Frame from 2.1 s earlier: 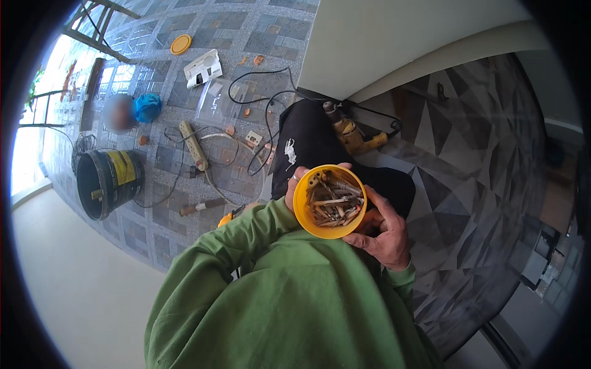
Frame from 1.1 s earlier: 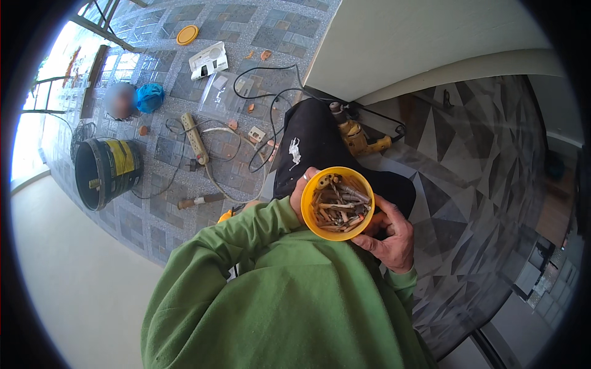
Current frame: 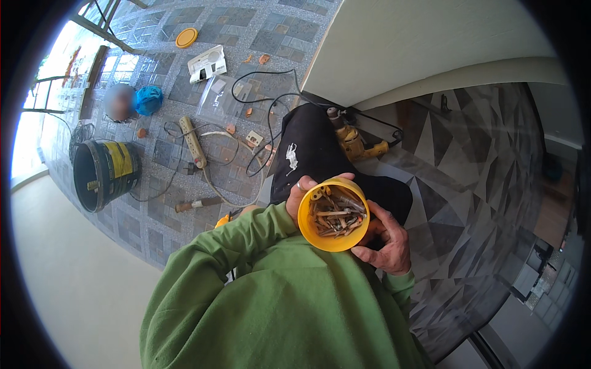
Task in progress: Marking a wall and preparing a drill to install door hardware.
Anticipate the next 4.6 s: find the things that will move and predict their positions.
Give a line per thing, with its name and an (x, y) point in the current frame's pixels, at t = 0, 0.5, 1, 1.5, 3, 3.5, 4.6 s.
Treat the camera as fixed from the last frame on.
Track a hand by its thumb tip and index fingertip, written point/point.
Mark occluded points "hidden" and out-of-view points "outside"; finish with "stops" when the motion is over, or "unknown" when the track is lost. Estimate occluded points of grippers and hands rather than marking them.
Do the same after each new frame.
yellow plastic tub of screws and bits: (333, 215) (338, 202) (332, 198) (330, 203) (333, 201) (334, 202) (363, 186)
left hand: (314, 184)/(354, 179) (318, 183)/(345, 167) (318, 184)/(341, 166) (313, 180)/(339, 165) (322, 184)/(346, 181) (326, 185)/(348, 186) (363, 164)/(367, 173)
right hand: (356, 247)/(369, 201) (356, 214)/(361, 194) (341, 206)/(348, 188) (344, 224)/(347, 207) (357, 206)/(360, 204) (357, 211)/(361, 205) (393, 198)/(392, 194)

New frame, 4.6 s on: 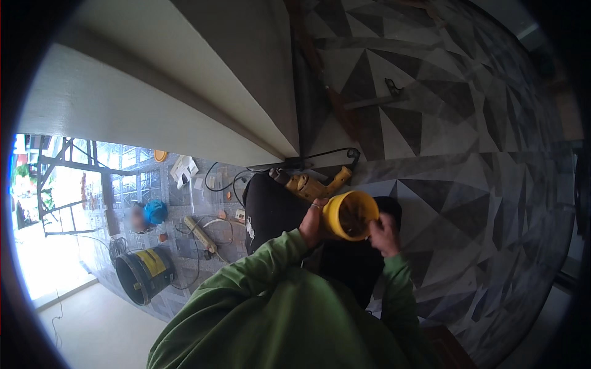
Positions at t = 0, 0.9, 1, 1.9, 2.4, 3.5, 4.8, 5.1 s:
yellow plastic tub of screws and bits: (351, 216) (407, 164) stops
yellow corded power drill: (308, 187) (305, 182) (304, 180) (271, 213) (219, 302) (263, 291) (271, 279) (291, 269)
left hand: (326, 202)/(340, 206) (287, 173)/(273, 171) (289, 170)/(275, 167) (254, 193)/(247, 180) (209, 246)/(237, 232) (272, 298)/(266, 264) (278, 289)/(261, 254) (266, 274)/(272, 244)
right hand: (376, 217)/(375, 213) (312, 194)/(319, 171) (309, 190)/(313, 165) (291, 212)/(290, 189) (242, 289)/(250, 261) (305, 230)/(315, 237) (308, 207)/(316, 208) (317, 204)/(322, 197)

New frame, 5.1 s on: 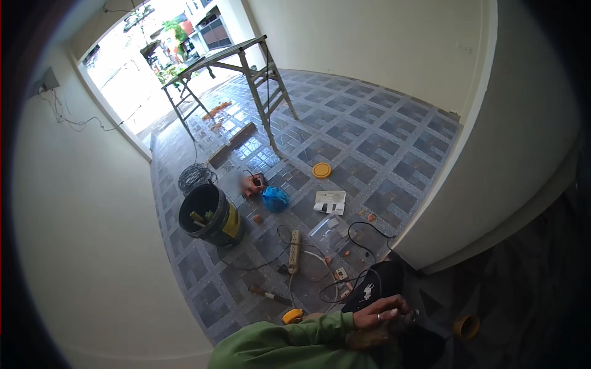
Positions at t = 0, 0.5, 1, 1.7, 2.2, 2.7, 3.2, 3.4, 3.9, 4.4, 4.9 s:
yellow corded power drill: (377, 334) (380, 326) (378, 325) (370, 325) (383, 327) (380, 324) (384, 325) (382, 325) (381, 326) (381, 324) (388, 329)
left hand: (392, 323)/(403, 308) (398, 306)/(406, 295) (391, 306)/(402, 291) (385, 295)/(392, 289) (370, 285)/(406, 292) (388, 292)/(407, 303) (393, 308)/(408, 311) (391, 305)/(405, 308) (387, 304)/(401, 309) (385, 300)/(397, 304) (391, 331)/(406, 320)
right hand: (400, 308)/(405, 306) (414, 301)/(416, 304) (413, 301)/(417, 303) (410, 301)/(413, 307) (391, 327)/(396, 307) (388, 323)/(398, 310) (381, 330)/(399, 312) (381, 333)/(401, 316) (362, 341)/(389, 319) (366, 334)/(392, 315) (442, 314)/(439, 298)

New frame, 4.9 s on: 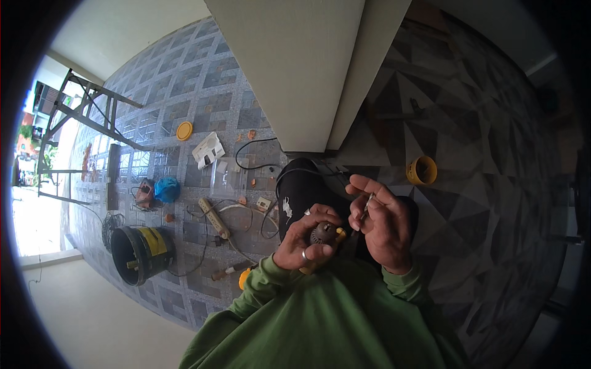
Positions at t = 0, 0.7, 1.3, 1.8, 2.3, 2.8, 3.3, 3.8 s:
yellow corded power drill: (321, 247) (326, 247) (318, 250) (308, 253) (304, 248) (306, 247) (308, 245) (311, 242)
thin metal drill bit: (366, 208) (352, 202) (332, 210) (313, 198) (289, 184) (289, 181) (287, 187) (293, 200)
left hand: (325, 248)/(336, 224) (338, 249)/(343, 225) (325, 237)/(334, 219) (311, 217)/(311, 210) (292, 196)/(292, 196) (291, 198)/(291, 199) (292, 209)/(305, 195) (295, 217)/(304, 203)
right hand: (367, 199)/(351, 182) (357, 194)/(339, 177) (333, 213)/(322, 192) (314, 241)/(315, 194) (288, 229)/(296, 202) (292, 232)/(291, 210) (295, 234)/(291, 200) (309, 220)/(302, 203)

